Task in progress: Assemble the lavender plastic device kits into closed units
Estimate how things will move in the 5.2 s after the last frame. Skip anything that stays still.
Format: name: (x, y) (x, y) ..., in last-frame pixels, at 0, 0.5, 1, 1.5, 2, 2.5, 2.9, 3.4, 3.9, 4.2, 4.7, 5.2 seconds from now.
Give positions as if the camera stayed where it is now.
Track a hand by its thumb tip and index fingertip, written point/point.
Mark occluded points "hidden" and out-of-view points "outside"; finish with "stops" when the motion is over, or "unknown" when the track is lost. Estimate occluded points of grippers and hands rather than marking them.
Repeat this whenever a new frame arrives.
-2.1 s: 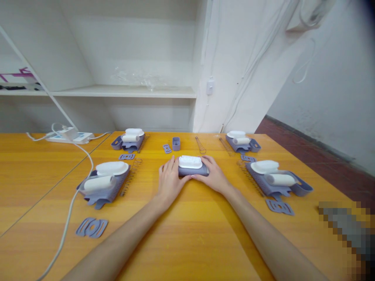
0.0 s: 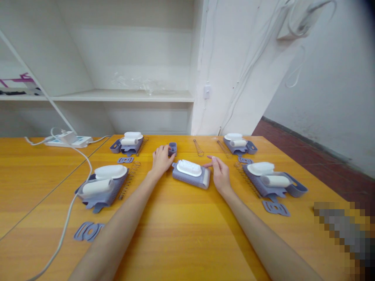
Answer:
lavender slotted plate: (164, 152) (164, 152) hidden hidden hidden (170, 158) (179, 166) (183, 170) (185, 169) (186, 169) (191, 173) (191, 174)
metal coil spring: (198, 148) (198, 148) (196, 151) (207, 147) (178, 184) (195, 154) (201, 154) (205, 160) (208, 165) (209, 167) (212, 166) (209, 163)
left hand: (174, 155)/(171, 149) (169, 158)/(166, 156) (164, 159)/(166, 155) (168, 164)/(171, 162) (167, 161)/(172, 156) (174, 155)/(173, 153) (184, 165)/(180, 159) (187, 169)/(184, 163) (190, 173)/(186, 161) (190, 173)/(189, 162) (191, 171)/(190, 171) (190, 170)/(192, 170)
right hand: (215, 158)/(207, 158) (202, 152)/(200, 148) (204, 157)/(204, 155) (199, 160)/(200, 160) (181, 196)/(182, 190) (184, 164)/(187, 162) (192, 168)/(194, 169) (193, 169)/(196, 168) (194, 169)/(198, 167) (193, 169)/(198, 168) (197, 165)/(201, 173) (196, 166)/(200, 170)

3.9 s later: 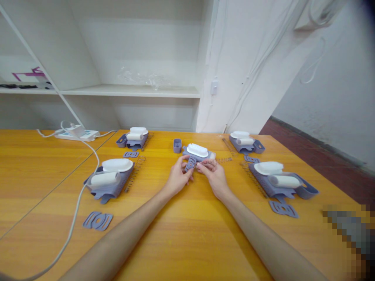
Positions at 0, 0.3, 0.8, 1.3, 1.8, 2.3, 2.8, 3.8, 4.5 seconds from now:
lavender slotted plate: (190, 165) (192, 165) (197, 169) (197, 170) (196, 169) (194, 169) (191, 166) (196, 170) (195, 170)
left hand: (196, 169)/(191, 157) (195, 169)/(194, 159) (196, 167)/(195, 167) (196, 166)/(197, 166) (197, 168)/(197, 166) (197, 167)/(193, 167) (198, 170)/(190, 156) (199, 171)/(196, 160) (199, 172)/(196, 160)

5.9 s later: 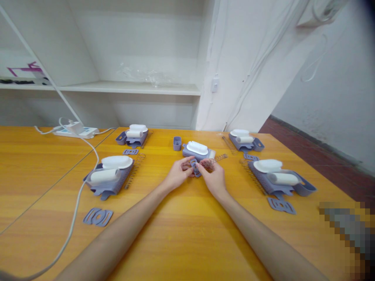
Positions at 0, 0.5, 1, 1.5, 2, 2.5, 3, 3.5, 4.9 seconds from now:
metal coil spring: (212, 161) (208, 166) (207, 167) (207, 163) (190, 148) (192, 153) (193, 164) (198, 162) (200, 153)
left hand: (198, 168)/(196, 158) (195, 168)/(193, 157) (195, 169)/(194, 156) (195, 169)/(195, 160) (192, 165)/(191, 156) (194, 166)/(194, 156) (194, 168)/(195, 158) (194, 168)/(195, 159) (192, 161)/(191, 159)

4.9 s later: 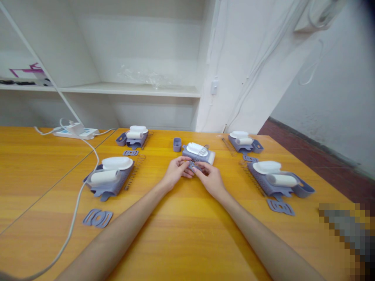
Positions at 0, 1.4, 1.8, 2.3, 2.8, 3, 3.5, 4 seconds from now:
lavender slotted plate: (192, 167) (186, 170) (190, 155) (221, 162) (220, 158) (223, 158) (235, 160) (236, 164)
metal coil spring: (200, 155) (200, 159) (203, 165) (206, 166) (204, 166) (206, 165) (217, 162) (217, 162)
lavender end cap: (177, 144) (177, 144) (177, 144) (177, 144) (174, 147) (179, 154) (187, 163) (189, 164)
left hand: (192, 162)/(191, 160) (188, 159)/(189, 163) (179, 152)/(179, 151) (183, 157)/(182, 154) (181, 159)/(178, 153) (182, 159)/(177, 158) (188, 166)/(188, 158) (192, 170)/(189, 157)
right hand: (195, 168)/(194, 164) (202, 166)/(202, 155) (201, 166)/(201, 162) (199, 165)/(201, 168) (198, 166)/(202, 169) (200, 164)/(204, 168) (209, 159)/(211, 162) (206, 161)/(210, 162)

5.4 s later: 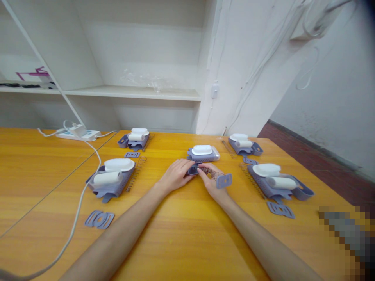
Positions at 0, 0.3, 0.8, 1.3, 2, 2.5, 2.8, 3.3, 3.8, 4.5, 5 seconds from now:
lavender slotted plate: (224, 181) (224, 181) (217, 182) (215, 183) (197, 140) (186, 153) (188, 158) (190, 156) (189, 156) (188, 154) hidden
metal coil spring: (210, 173) (210, 173) (206, 174) (204, 175) (186, 146) (173, 154) (176, 156) (179, 155) (179, 155) (176, 155) (182, 157)
lavender end cap: (193, 169) (193, 169) (194, 170) (195, 170) (175, 155) (161, 154) (163, 155) (165, 154) (167, 156) (164, 155) (171, 157)
left hand: (195, 174)/(198, 164) (196, 175)/(198, 165) (195, 176)/(197, 168) (194, 176)/(197, 168) (173, 150)/(173, 149) (159, 148)/(159, 148) (161, 148)/(162, 148) (166, 149)/(162, 148) (168, 149)/(165, 148) (162, 147)/(163, 148) (175, 153)/(170, 148)
right hand: (200, 169)/(199, 166) (200, 170)/(198, 167) (197, 172)/(195, 168) (197, 172)/(194, 168) (211, 167)/(213, 153) (208, 169)/(212, 155) stops

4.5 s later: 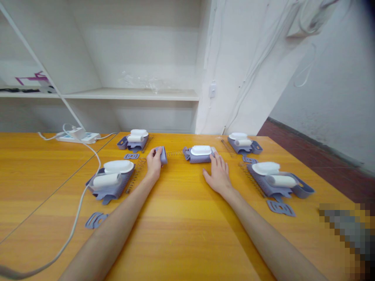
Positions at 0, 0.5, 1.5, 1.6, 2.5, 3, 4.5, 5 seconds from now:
lavender housing with white brush: (202, 155) (201, 154) (197, 159) (196, 160) (190, 165) stops
lavender end cap: (163, 155) (170, 157) (165, 156) (165, 156) (171, 160) stops
left hand: (160, 147)/(161, 149) (174, 153)/(169, 149) (166, 150)/(165, 149) (165, 149)/(164, 148) (171, 151)/(174, 149) (176, 154)/(174, 149) (177, 156)/(175, 151) (177, 156)/(176, 152)
right hand: (206, 169)/(211, 155) (205, 169)/(210, 155) (201, 169)/(208, 155) (201, 171)/(208, 153) (199, 175)/(200, 157) (199, 176)/(199, 157) (197, 178)/(197, 159) (196, 178)/(197, 160)

